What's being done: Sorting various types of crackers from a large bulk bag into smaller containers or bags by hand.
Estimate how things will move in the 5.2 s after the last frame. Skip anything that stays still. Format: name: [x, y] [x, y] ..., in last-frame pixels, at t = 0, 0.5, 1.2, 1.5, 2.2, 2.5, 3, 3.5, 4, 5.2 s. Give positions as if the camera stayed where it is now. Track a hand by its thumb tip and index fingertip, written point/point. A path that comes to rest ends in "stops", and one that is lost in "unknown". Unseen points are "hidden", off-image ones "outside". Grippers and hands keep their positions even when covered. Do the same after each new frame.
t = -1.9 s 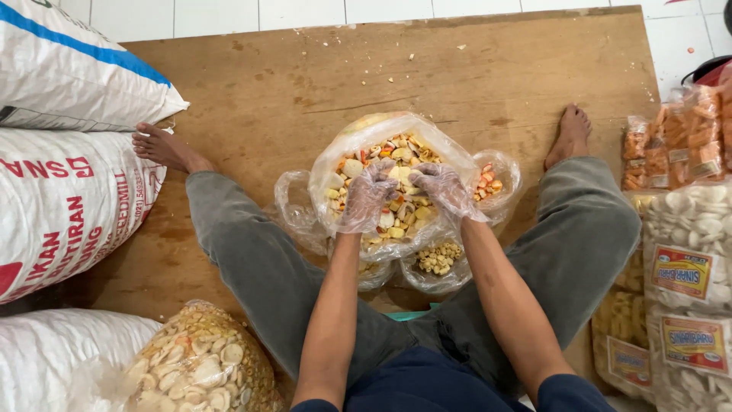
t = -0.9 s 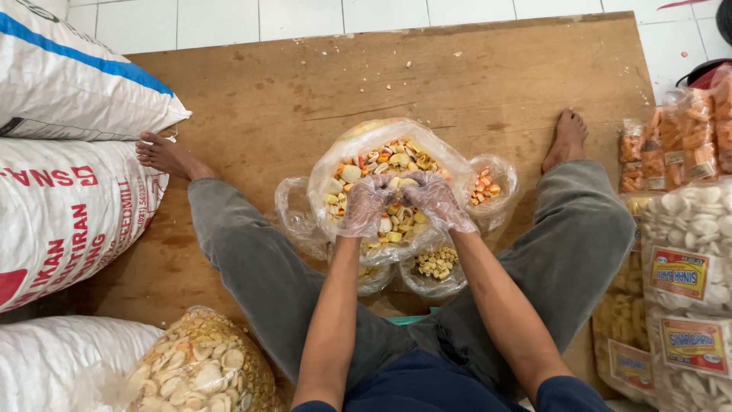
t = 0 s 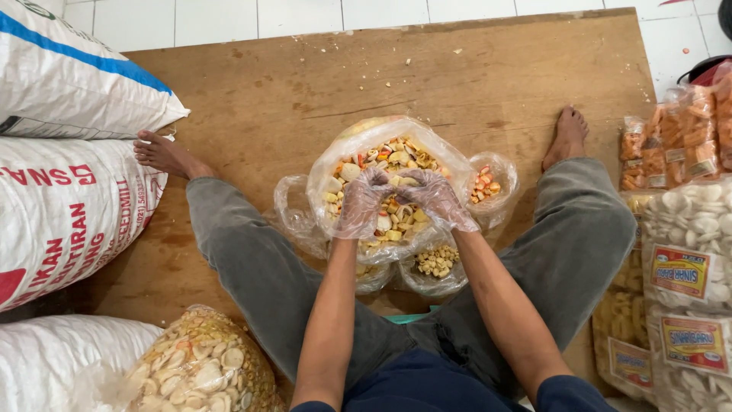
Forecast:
handful of pale yellow crackers: [401, 181] [404, 182] [373, 243] [368, 244] [370, 238] [372, 240] [374, 239] [372, 238] [378, 234] hidden
left hand: [392, 191]/[386, 181] [389, 194]/[384, 183] [337, 251]/[331, 255] [352, 265]/[332, 260] [361, 248]/[356, 242] [334, 260]/[332, 259] [342, 252]/[333, 254] [357, 245]/[350, 239] [335, 255]/[328, 263] [352, 275]/[346, 269]
right hand: [396, 190]/[398, 178] [392, 196]/[395, 180] [376, 252]/[371, 238] [373, 256]/[366, 245] [378, 243]/[371, 233] [374, 249]/[368, 242] [381, 250]/[368, 243] [373, 241]/[372, 245] [381, 241]/[373, 242] [369, 261]/[366, 252]

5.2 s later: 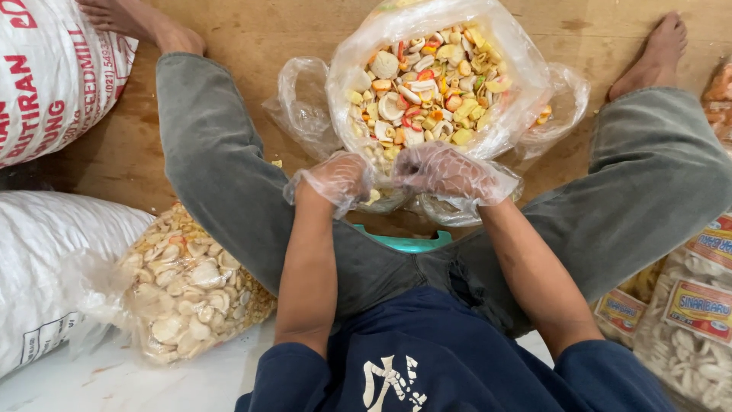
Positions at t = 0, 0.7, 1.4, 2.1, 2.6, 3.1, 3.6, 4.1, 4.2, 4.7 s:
left hand: [368, 192]/[361, 183] [402, 152]/[392, 155] [403, 113]/[415, 107] [406, 102]/[403, 105] [415, 105]/[403, 110] [456, 152]/[453, 146] [495, 200]/[491, 189] [468, 147]/[473, 145] [453, 127]/[459, 124] [406, 99]/[408, 106]
right hand: [395, 181]/[392, 170] [405, 176]/[409, 161] [447, 111]/[445, 99] [440, 123]/[438, 125] [436, 119]/[434, 123] [472, 148]/[472, 133] [513, 172]/[517, 156] [510, 137]/[506, 133] [482, 126]/[483, 122] [445, 98]/[445, 93]

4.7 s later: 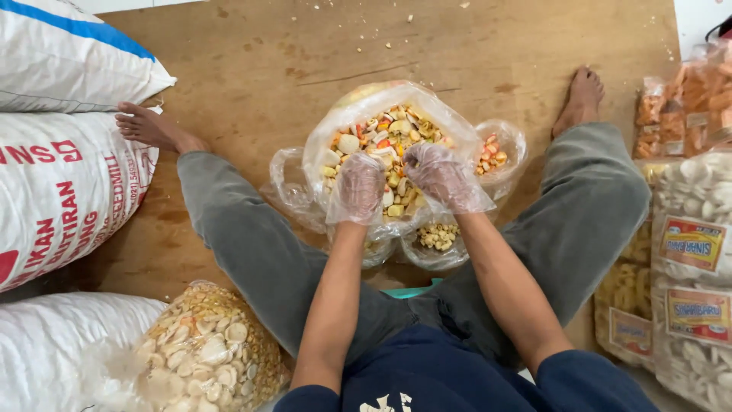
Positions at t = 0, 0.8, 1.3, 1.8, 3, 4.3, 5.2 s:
left hand: [375, 170]/[378, 175] [382, 170]/[382, 173] [384, 171]/[382, 173] [391, 174]/[388, 176] [437, 232]/[445, 223] [390, 181]/[386, 174] [390, 185]/[388, 175]
right hand: [406, 165]/[406, 161] [393, 173]/[410, 162] [403, 166]/[411, 162] [414, 160]/[412, 156] [462, 212]/[460, 206] [410, 159]/[416, 161] [391, 165]/[401, 165]

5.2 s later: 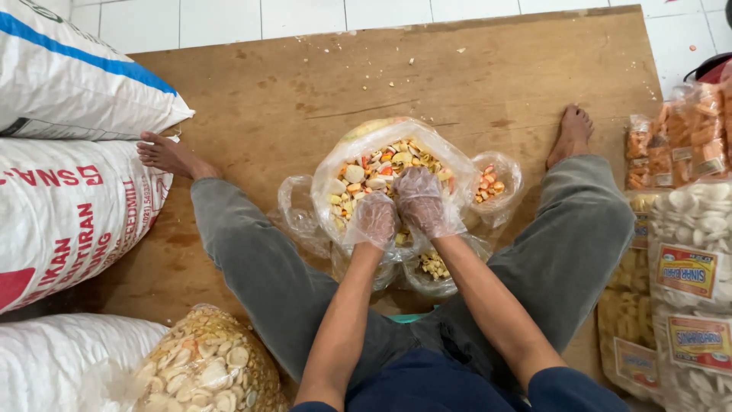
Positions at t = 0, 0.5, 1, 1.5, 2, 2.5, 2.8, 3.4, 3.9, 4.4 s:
left hand: [391, 209]/[388, 200] [390, 203]/[386, 201] [397, 209]/[394, 208] [429, 231]/[435, 224] [450, 254]/[446, 248] [433, 245]/[438, 244] [412, 209]/[413, 213] [393, 198]/[391, 199] [390, 200]/[388, 201] [388, 197]/[384, 195]
right hand: [392, 190]/[402, 190] [394, 187]/[397, 183] [407, 195]/[403, 190] [440, 223]/[444, 217] [462, 245]/[463, 241] [442, 233]/[445, 230] [418, 205]/[420, 199] [411, 188]/[409, 183] [414, 174]/[419, 174] [410, 162]/[420, 159]

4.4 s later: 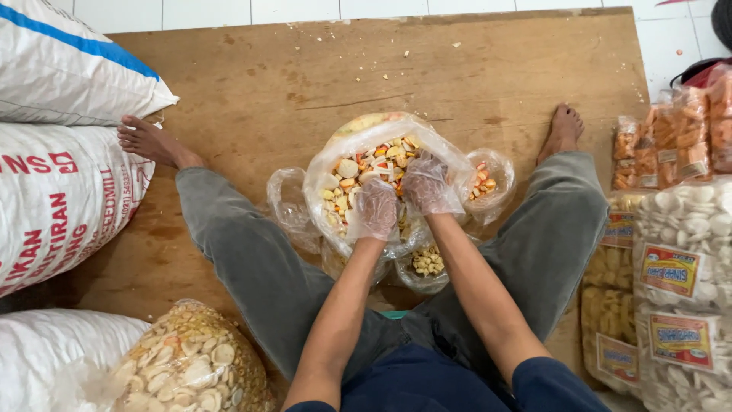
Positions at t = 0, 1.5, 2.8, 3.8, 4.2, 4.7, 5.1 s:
left hand: [384, 193]/[380, 191] [442, 256]/[454, 246] [376, 192]/[376, 192] [380, 176]/[377, 188] [378, 176]/[375, 186] [385, 190]/[389, 190] [425, 235]/[430, 236]
right hand: [407, 159]/[416, 155] [451, 238]/[455, 226] [395, 190]/[396, 188] [386, 188]/[391, 189] [388, 190]/[391, 189] [405, 188]/[406, 188] [436, 224]/[440, 219]

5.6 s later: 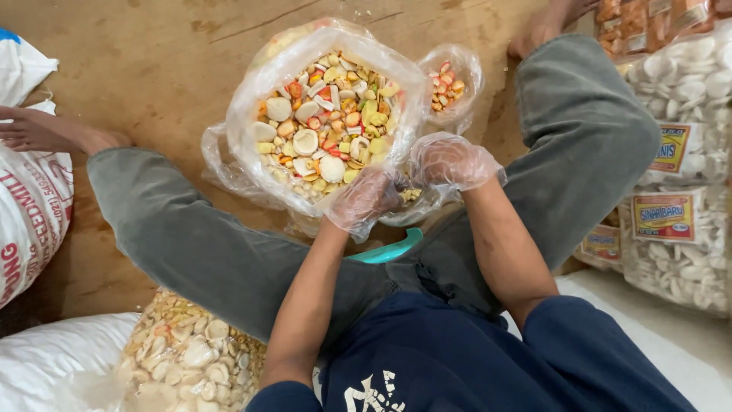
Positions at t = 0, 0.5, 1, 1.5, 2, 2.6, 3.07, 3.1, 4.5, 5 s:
left hand: [400, 196]/[399, 187] [383, 174]/[387, 171] [329, 132]/[338, 131] [315, 122]/[319, 126] [332, 125]/[331, 136] [324, 116]/[332, 110] [378, 88]/[385, 79] [382, 85]/[390, 77] [327, 115]/[322, 112] [311, 136]/[312, 139]
right hand: [417, 171]/[421, 166] [393, 156]/[402, 153] [362, 124]/[361, 122] [352, 127]/[350, 123] [351, 125]/[349, 109] [354, 112]/[354, 110] [411, 77]/[407, 71] [416, 73]/[411, 66] [365, 99]/[361, 96] [341, 124]/[339, 114]

